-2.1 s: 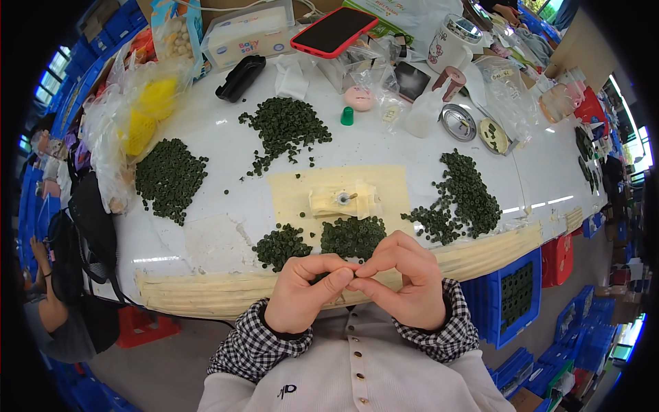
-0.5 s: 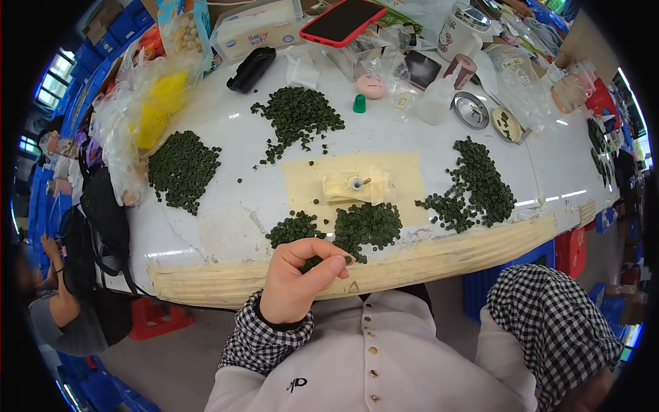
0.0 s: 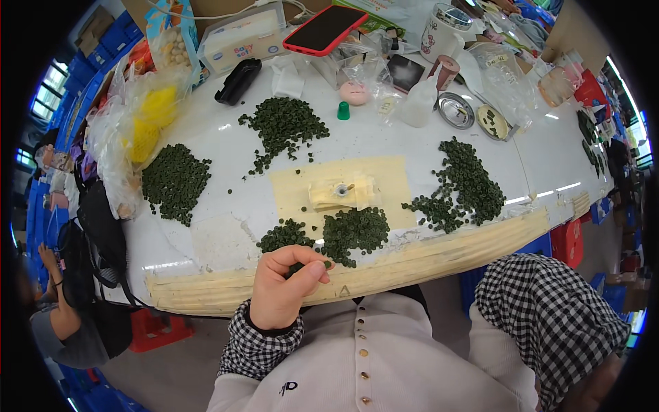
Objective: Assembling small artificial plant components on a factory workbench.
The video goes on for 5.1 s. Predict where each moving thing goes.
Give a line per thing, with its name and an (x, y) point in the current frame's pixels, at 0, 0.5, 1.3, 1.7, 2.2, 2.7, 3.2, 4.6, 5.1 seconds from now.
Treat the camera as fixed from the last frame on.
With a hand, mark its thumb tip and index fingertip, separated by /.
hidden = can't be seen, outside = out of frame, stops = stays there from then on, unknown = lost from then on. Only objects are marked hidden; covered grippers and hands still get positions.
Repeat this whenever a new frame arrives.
handful of small green plastic pieces: (295, 269) (297, 271) (309, 276) (301, 276) (311, 274) stops
small green plastic plant piece: (327, 265) (331, 265) (339, 275) (333, 272) (343, 271) (347, 270) (340, 266) (341, 256) (344, 259)
left hand: (315, 264)/(324, 263) (320, 266)/(328, 265) (329, 274)/(334, 275) (323, 272)/(330, 273) (333, 272)/(340, 272) (336, 271)/(343, 271) (333, 269)/(338, 269) (336, 262)/(340, 261) (336, 263)/(341, 260)

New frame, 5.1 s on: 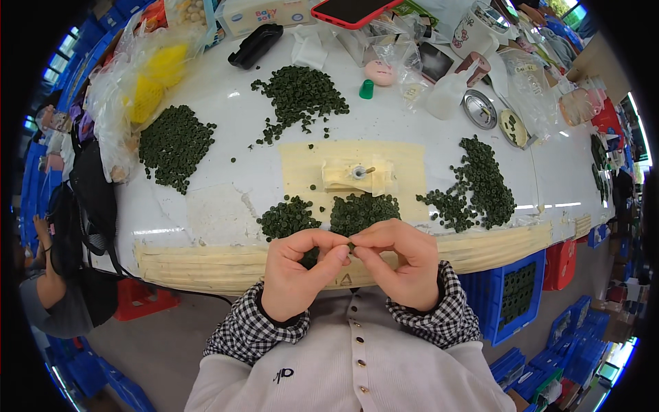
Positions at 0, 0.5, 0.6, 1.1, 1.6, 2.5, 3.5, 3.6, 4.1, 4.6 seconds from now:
handful of small green plastic pieces: (309, 257) (305, 259) (286, 252) (245, 230) (296, 251) hidden (324, 245) stops
small green plastic plant piece: (350, 247) (346, 248) (328, 237) hidden hidden hidden hidden hidden hidden hidden
left hand: (341, 251)/(346, 248) (337, 252)/(340, 247) (320, 243)/(322, 239) (244, 211)/(257, 202) (290, 218)/(310, 229) (330, 231)/(345, 232) (337, 242)/(347, 239) (338, 243)/(351, 234) (341, 243)/(354, 229) (345, 244)/(357, 233)
right hand: (362, 249)/(360, 240) (360, 251)/(357, 241) (369, 243)/(366, 231) (382, 238)/(387, 231) (375, 238)/(379, 231) (388, 229)/(384, 220) (375, 250)/(375, 239) (374, 252)/(374, 241) (377, 247)/(373, 236) (374, 245)/(375, 236)

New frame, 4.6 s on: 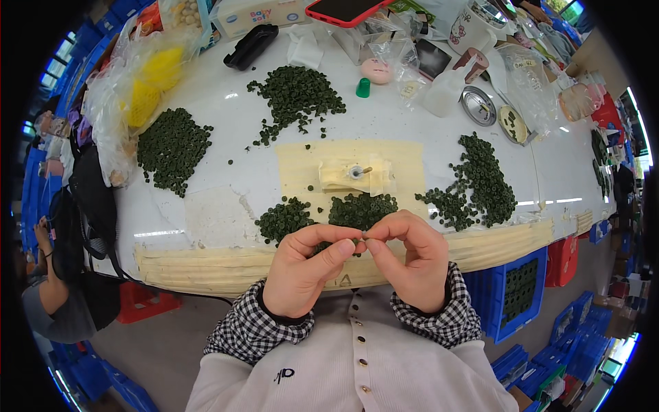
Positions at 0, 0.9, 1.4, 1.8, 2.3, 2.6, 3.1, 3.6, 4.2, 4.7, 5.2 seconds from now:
handful of small green plastic pieces: (320, 248) hidden hidden (324, 259) (321, 257) (319, 259) (314, 260) (272, 245) (282, 264) (316, 267) (330, 261)
small green plastic plant piece: (364, 239) (355, 246) (351, 241) (363, 257) (361, 249) (359, 252) (356, 254) (304, 232) hidden hidden hidden
left hand: (343, 245)/(355, 234) (338, 241)/(354, 245) (337, 235)/(353, 241) (350, 250)/(359, 257) (351, 251)/(359, 252) (351, 255)/(357, 253) (349, 259)/(353, 254) (293, 236)/(301, 235) (282, 231)/(299, 221) (314, 224)/(356, 235) (336, 233)/(360, 220)
right hand: (372, 246)/(373, 236) (367, 251)/(367, 241) (365, 251)/(363, 241) (369, 265)/(370, 251) (368, 255)/(372, 246) (369, 255)/(369, 245) (365, 257)/(362, 247) (388, 234)/(389, 226) (380, 230)/(384, 223) (386, 231)/(389, 223) (382, 241)/(382, 231)

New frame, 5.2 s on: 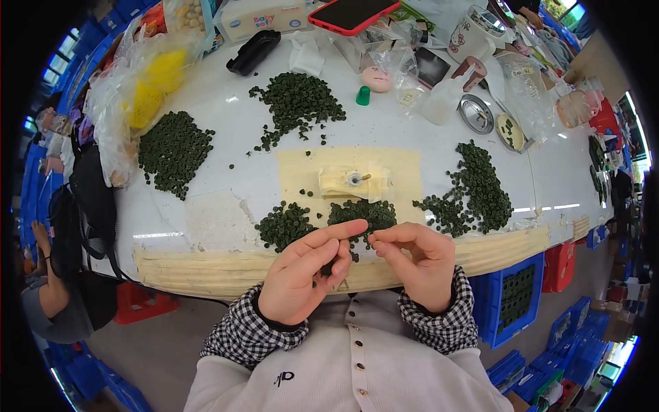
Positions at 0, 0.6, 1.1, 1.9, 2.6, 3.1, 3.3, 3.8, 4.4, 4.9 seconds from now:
handful of small green plastic pieces: (328, 266) (316, 252) (319, 253) (314, 261) (319, 266) (315, 268) (314, 270) (311, 270) (247, 247) (263, 263)
small green plastic plant piece: (372, 241) (367, 250) (367, 251) (358, 250) (362, 261) (358, 260) (358, 263) (354, 264) (282, 226) hidden
left hand: (335, 238)/(359, 226) (336, 248)/(350, 238) (339, 250)/(354, 235) (347, 258)/(354, 244) (354, 267)/(359, 260) (350, 264)/(353, 262) (350, 266)/(352, 263) (345, 265)/(348, 263) (277, 232)/(278, 232) (268, 229)/(279, 209)
right hand: (380, 247)/(379, 237) (374, 256)/(372, 246) (373, 256)/(369, 246) (368, 252)/(370, 244) (372, 265)/(372, 257) (366, 267)/(370, 257) (366, 266)/(372, 258) (362, 267)/(362, 257) (379, 236)/(382, 230) (365, 246)/(368, 238)

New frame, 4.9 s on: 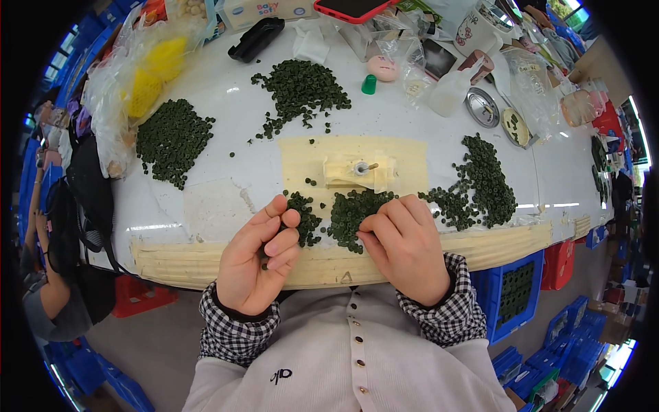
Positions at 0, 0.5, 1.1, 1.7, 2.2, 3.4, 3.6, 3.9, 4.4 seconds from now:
handful of small green plastic pieces: (265, 254) (282, 253) (299, 254) (302, 267) (303, 269) (305, 270) (306, 270) (305, 270) (316, 244)
left hand: (270, 219)/(282, 198) (281, 215)/(304, 211) (296, 217)/(320, 224) (319, 231)/(334, 221) (320, 233)/(335, 221) unknown
right hand: (369, 237)/(373, 229) (366, 235)/(371, 227) (385, 236)/(377, 218) (383, 232)/(383, 219) (382, 230)/(383, 216) (387, 229)/(385, 221) (385, 228)/(388, 220) (379, 244)/(383, 236) (368, 249)/(375, 243)

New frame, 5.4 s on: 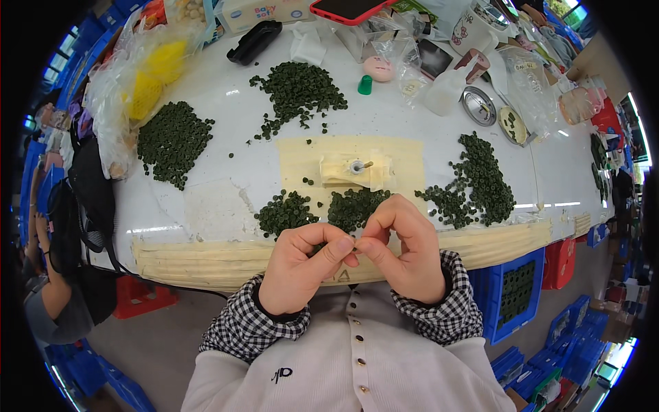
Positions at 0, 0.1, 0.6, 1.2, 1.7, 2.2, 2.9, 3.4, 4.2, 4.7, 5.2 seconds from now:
handful of small green plastic pieces: (316, 250) (317, 248) (319, 246) (319, 252) (318, 253) (314, 259) hidden hidden hidden (264, 225) (276, 254)
small green plastic plant piece: (354, 244) (353, 240) (353, 233) (359, 243) (359, 247) (358, 253) (343, 252) (342, 268) (342, 267) (284, 214) hidden
left hand: (343, 239)/(353, 250) (342, 236)/(353, 247) (342, 232)/(351, 243) (348, 247)/(357, 250) (351, 253)/(356, 251) (350, 255)/(351, 254) (329, 255)/(335, 245) (327, 273)/(338, 264) (327, 269)/(338, 259) (274, 218)/(273, 215) (278, 218)/(292, 200)
right hand: (358, 246)/(371, 235) (356, 242)/(370, 231) (357, 237)/(365, 226) (364, 251)/(372, 237) (371, 249)/(369, 241) (369, 254)/(361, 243) (355, 256)/(351, 243) (354, 270)/(348, 264) (356, 267)/(350, 260) (360, 253)/(366, 248) (375, 246)/(375, 237)

